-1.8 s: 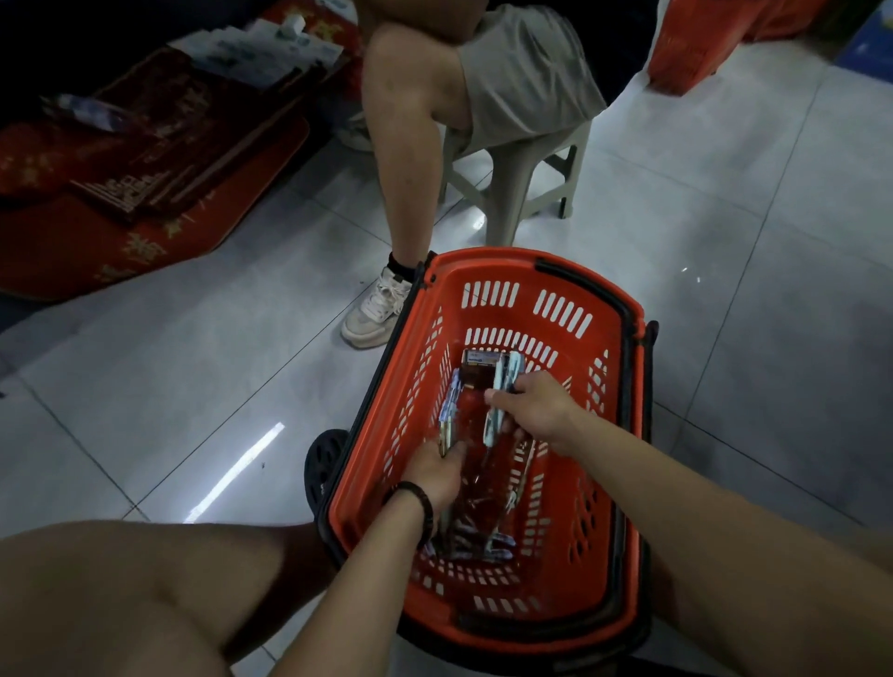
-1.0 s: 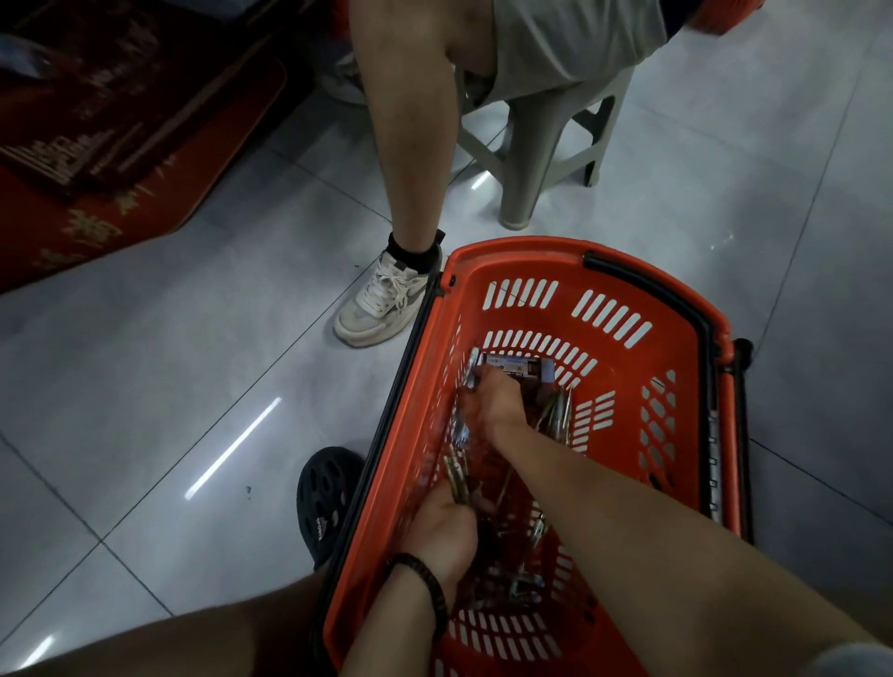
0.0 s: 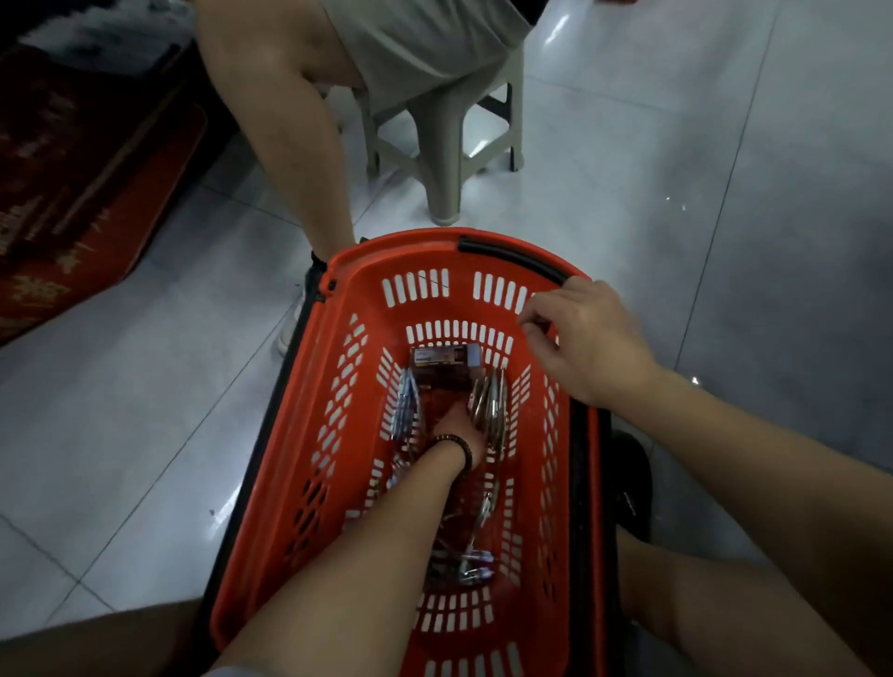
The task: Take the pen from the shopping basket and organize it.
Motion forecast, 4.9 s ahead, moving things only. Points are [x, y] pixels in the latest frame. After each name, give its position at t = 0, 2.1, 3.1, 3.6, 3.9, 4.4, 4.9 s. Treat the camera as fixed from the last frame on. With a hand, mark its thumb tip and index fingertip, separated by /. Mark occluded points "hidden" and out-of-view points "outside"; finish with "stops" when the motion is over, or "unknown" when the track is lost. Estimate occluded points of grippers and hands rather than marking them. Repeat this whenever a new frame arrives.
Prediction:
bunch of pastel blue pens: hidden hidden [368, 491] [389, 435] [394, 428] [395, 427] [419, 390]
rose gold pen: hidden hidden [388, 498] [489, 405] hidden hidden hidden
left hand: [480, 424]/[472, 414] [479, 553]/[469, 515] [382, 483]/[393, 449] [405, 451]/[411, 467] [401, 460]/[420, 453] [401, 461]/[414, 471] [415, 503]/[417, 495]
right hand: [524, 326]/[528, 322] [511, 348]/[528, 354] [402, 546]/[410, 542] [486, 426]/[477, 428] unknown

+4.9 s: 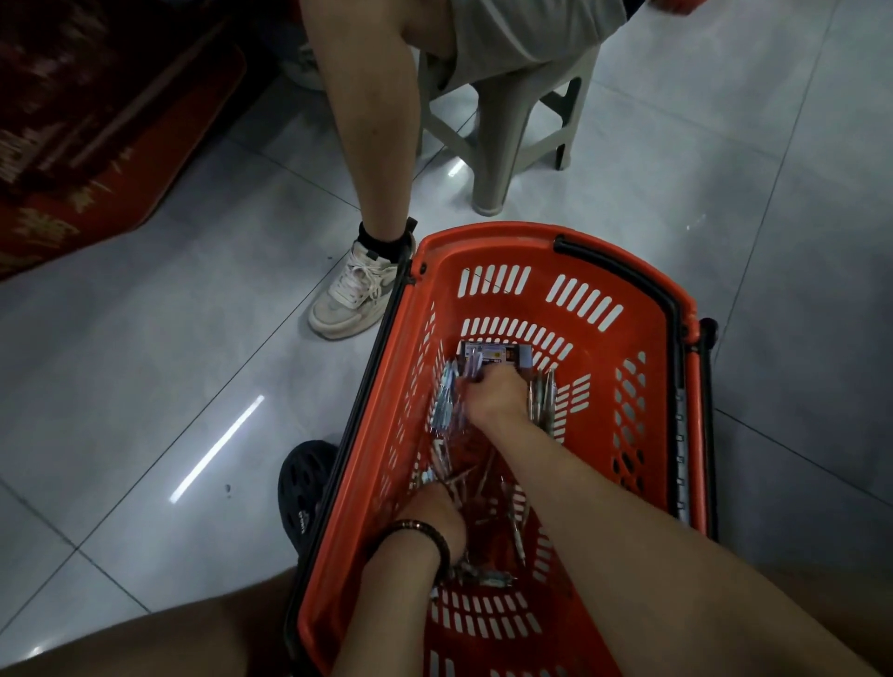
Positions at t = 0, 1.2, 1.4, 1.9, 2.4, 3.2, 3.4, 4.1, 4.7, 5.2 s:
bunch of pastel blue pens: [465, 384] [442, 404] [442, 404] hidden hidden hidden hidden hidden hidden hidden
bunch of blue and lilac pens: hidden hidden hidden hidden hidden [478, 536] [480, 535] [467, 523] [487, 486] [490, 461]
left hand: [465, 503]/[462, 493] [473, 497]/[463, 475] [477, 481]/[458, 467] [475, 494]/[433, 488] [510, 503]/[484, 489] [515, 504]/[516, 485] [509, 511]/[515, 488] [498, 500]/[515, 467] [472, 460]/[513, 459] [484, 476]/[510, 454]
right hand: [468, 382]/[466, 392] [466, 364]/[464, 368] [487, 352]/[491, 360] [590, 386]/[585, 381] [588, 395]/[589, 396] [522, 506]/[510, 495] [502, 552]/[492, 484] [537, 472]/[538, 512] [496, 503]/[504, 506] [486, 529]/[476, 510]

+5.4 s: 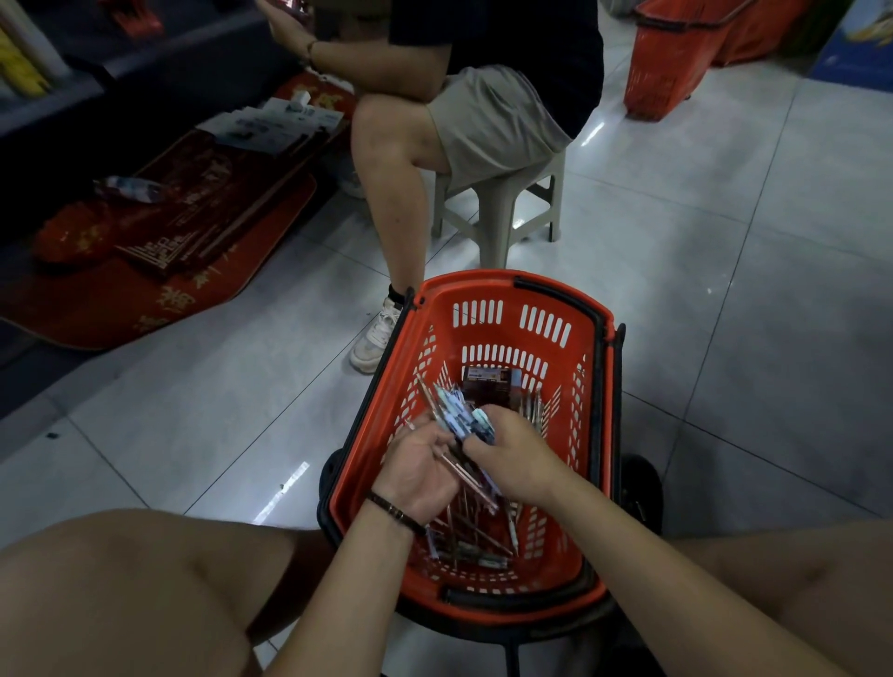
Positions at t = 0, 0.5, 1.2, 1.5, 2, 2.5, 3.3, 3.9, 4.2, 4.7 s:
bunch of blue and lilac pens: [467, 426] [505, 402] [489, 397] [460, 400] [454, 400] [451, 413] stops
bunch of metallic pens: [455, 463] [443, 454] [425, 442] [415, 435] [419, 431] [414, 412] [483, 459] [522, 406] [539, 403] [539, 404]
left hand: [457, 442]/[473, 412] [445, 420]/[456, 406] [443, 443]/[450, 432] [430, 442]/[439, 434] [434, 455]/[439, 443] [432, 432]/[441, 425] [506, 434]/[512, 439] [527, 416]/[530, 420] [541, 412]/[530, 397] [529, 415]/[527, 405]
right hand: [462, 433]/[463, 442] [496, 397]/[482, 391] [477, 397]/[463, 399] [455, 402]/[444, 406] [447, 397]/[447, 396] [451, 403]/[447, 404] [472, 417]/[473, 420] [574, 329]/[576, 335] [571, 343]/[569, 349] [575, 341]/[570, 347]

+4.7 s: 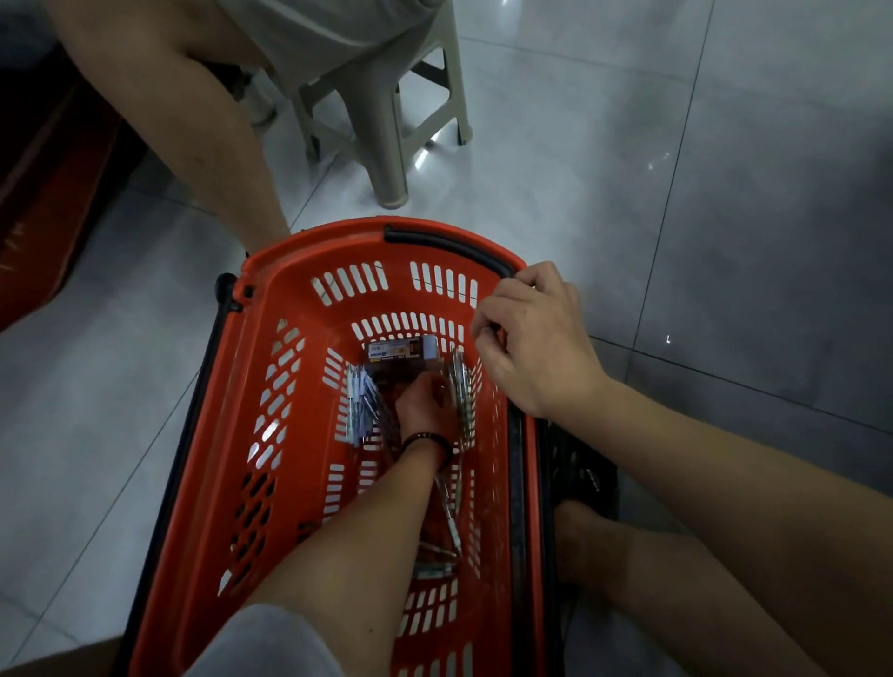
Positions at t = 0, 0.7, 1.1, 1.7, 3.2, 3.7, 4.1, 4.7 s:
bunch of pastel blue pens: hidden hidden hidden hidden [312, 506] [340, 489] [373, 500] [350, 392]
bunch of green and gold pens: hidden hidden hidden hidden [305, 541] [311, 548] [335, 515] [306, 489]
left hand: [453, 396]/[449, 384] [435, 457]/[408, 441] [438, 463]/[421, 462] [459, 506]/[443, 494] [342, 537]/[357, 515] [341, 556]/[355, 546] [360, 528]/[377, 497] [311, 497]/[329, 493]
right hand: [479, 321]/[477, 327] [478, 321]/[478, 330] [473, 321]/[475, 330] [472, 320]/[474, 330] [304, 517]/[312, 491] [337, 439]/[371, 468] [348, 452]/[396, 484] [350, 374]/[358, 391]

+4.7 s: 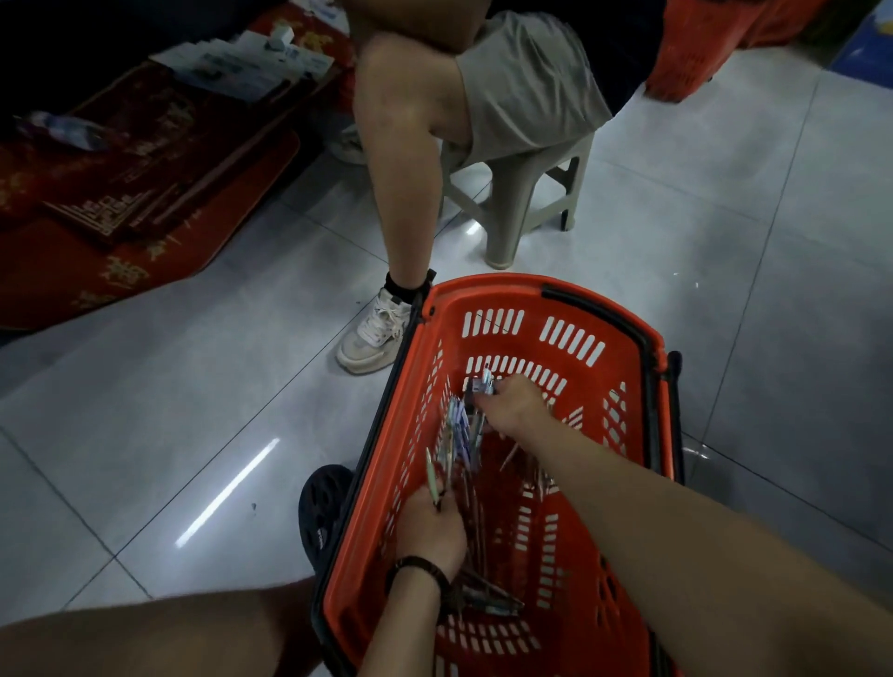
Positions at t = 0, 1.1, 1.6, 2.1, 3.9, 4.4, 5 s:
bunch of pastel blue pens: [479, 408] [452, 404] [449, 423] hidden hidden hidden hidden
bunch of green and gold pens: [441, 477] [434, 474] [461, 456] [527, 428] hidden hidden hidden
bunch of rose gold pens: hidden hidden hidden hidden [483, 494] [490, 492] [502, 453]
left hand: [445, 485]/[460, 486] [444, 481]/[451, 474] [481, 457]/[492, 454] [541, 454]/[517, 444] [493, 528]/[473, 527] [506, 510]/[493, 508] [517, 449]/[516, 457]
right hand: [480, 393]/[487, 408] [462, 394]/[457, 391] [461, 418]/[461, 425] [622, 338]/[623, 342] [585, 371]/[591, 379] [586, 374]/[592, 381] [579, 389]/[591, 398]

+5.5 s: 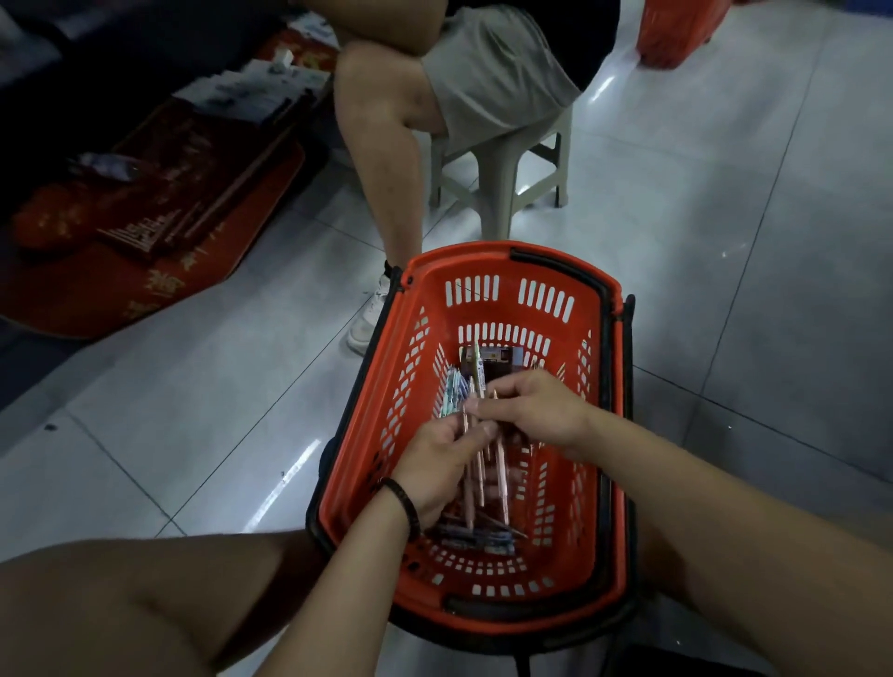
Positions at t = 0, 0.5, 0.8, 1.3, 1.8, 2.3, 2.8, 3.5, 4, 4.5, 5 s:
bunch of rose gold pens: [481, 440] [500, 440] [515, 432] [515, 408] [532, 390] [529, 386] [528, 387] [524, 404] stops
left hand: [491, 422]/[501, 424] [513, 420]/[532, 423] [530, 420]/[546, 424] [526, 404]/[529, 414] [530, 398]/[519, 400] [534, 400]/[511, 395] [525, 394]/[511, 400] [532, 403]/[508, 404] [513, 457]/[499, 447] [506, 464]/[493, 453] [546, 443]/[533, 443]
right hand: [466, 405]/[483, 427] [495, 402]/[499, 348] [503, 377]/[510, 348] [599, 278]/[597, 286] [594, 288]/[598, 291] [594, 288]/[597, 290] [591, 291]/[595, 293] [590, 292]/[593, 295] [591, 287]/[597, 292] [578, 300]/[590, 303] [573, 300]/[588, 298]

